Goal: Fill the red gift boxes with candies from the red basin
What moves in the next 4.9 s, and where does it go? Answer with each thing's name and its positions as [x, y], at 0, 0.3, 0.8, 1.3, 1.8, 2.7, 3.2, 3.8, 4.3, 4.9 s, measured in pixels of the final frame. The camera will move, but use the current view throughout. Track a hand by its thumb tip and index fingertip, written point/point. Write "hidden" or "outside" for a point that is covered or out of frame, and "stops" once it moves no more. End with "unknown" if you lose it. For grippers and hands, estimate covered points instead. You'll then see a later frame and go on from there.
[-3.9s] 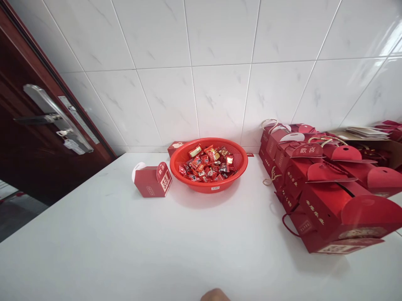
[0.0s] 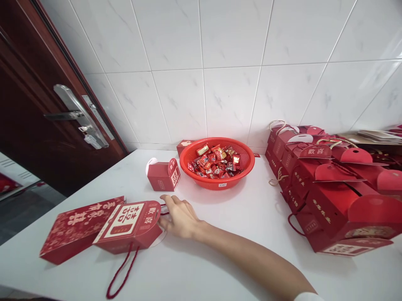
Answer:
red gift box with rope handles and white interior: [131, 226] [134, 227] [189, 219] [215, 208] [215, 215] [218, 211] stops
flat red floral box with gold characters: [82, 227] [82, 227] [113, 207] [131, 196] [124, 189] stops
handful of wrapped candies: hidden hidden hidden hidden hidden hidden hidden [220, 152] [229, 150] [226, 151]
right hand: [158, 220]/[159, 200] [170, 211]/[170, 215] [205, 195]/[206, 200] [224, 180]/[231, 189] [234, 188]/[237, 193] [243, 168]/[244, 175] [227, 151]/[228, 154] [220, 151]/[221, 151] [230, 145]/[233, 146] [227, 148]/[229, 146]

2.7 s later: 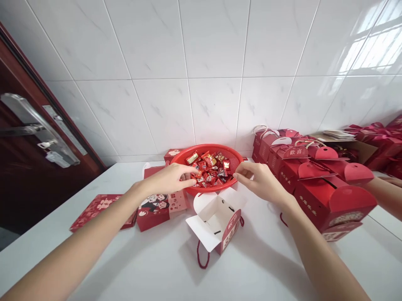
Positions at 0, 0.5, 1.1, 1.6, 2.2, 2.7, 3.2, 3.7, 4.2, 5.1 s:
handful of wrapped candies: hidden hidden [211, 160] [220, 157] [217, 158] [215, 159] [216, 159] [217, 157] stops
left hand: [196, 181]/[200, 175] [203, 194]/[209, 179] [214, 169]/[216, 163] [212, 167]/[212, 152] [209, 158]/[211, 148] [209, 162]/[211, 150] [213, 160]/[212, 150] [217, 162]/[217, 158] [214, 157]/[214, 151] [212, 162]/[213, 158]
right hand: [236, 174]/[238, 181] [218, 158]/[219, 161] [211, 159]/[211, 159] [220, 152]/[223, 153] [218, 155]/[219, 153] [219, 164]/[216, 157] [216, 165]/[216, 160] [218, 160]/[220, 156] [220, 152]/[223, 153] [218, 156]/[220, 153]

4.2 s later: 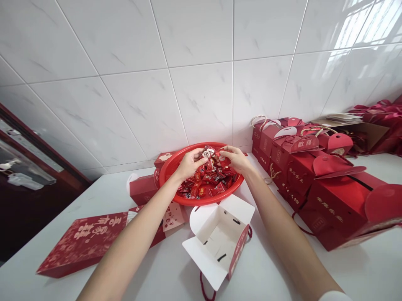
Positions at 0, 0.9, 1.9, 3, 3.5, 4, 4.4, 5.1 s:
handful of wrapped candies: [215, 156] [217, 158] [225, 155] [226, 154] stops
left hand: [211, 159]/[210, 151] [209, 164]/[209, 159] [194, 183]/[196, 168] [201, 184]/[199, 175] [202, 187]/[196, 182] [201, 188]/[196, 183] [205, 179]/[201, 181] [206, 169]/[199, 170]
right hand: [217, 152]/[221, 153] [215, 158]/[217, 154] [222, 148]/[223, 146] [222, 148]/[224, 146] [221, 147]/[224, 145] stops

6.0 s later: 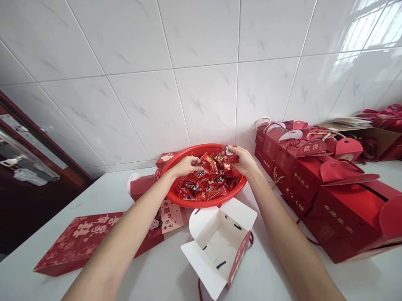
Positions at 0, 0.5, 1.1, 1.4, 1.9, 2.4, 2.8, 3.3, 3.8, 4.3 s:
left hand: [207, 170]/[198, 168] [205, 171]/[205, 162] [206, 169]/[206, 163] [207, 167]/[206, 162] [206, 163]/[203, 166] [205, 162]/[196, 168] [204, 165]/[197, 168] [203, 165]/[200, 162] [201, 166]/[201, 164] [203, 180]/[204, 175]

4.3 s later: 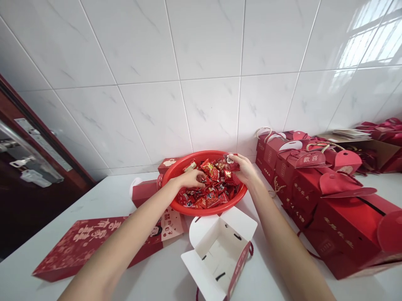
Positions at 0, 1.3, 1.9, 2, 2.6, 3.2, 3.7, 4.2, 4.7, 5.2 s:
left hand: [204, 187]/[205, 182] [207, 196]/[200, 187] [202, 178]/[201, 177] [202, 188]/[198, 185] [201, 190]/[202, 185] [212, 208]/[219, 194] [215, 179]/[208, 177] [214, 176]/[218, 170] [221, 190]/[219, 185] [220, 195]/[226, 184]

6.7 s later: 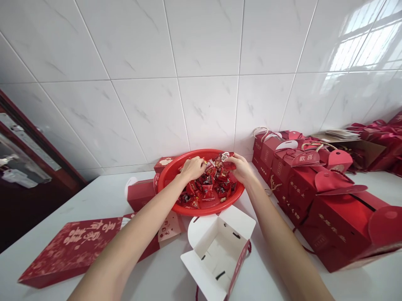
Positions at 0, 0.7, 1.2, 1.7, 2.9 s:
left hand: [203, 164]/[203, 169] [196, 169]/[196, 170] [198, 174]/[199, 172] [203, 187]/[204, 175] [209, 174]/[208, 169]

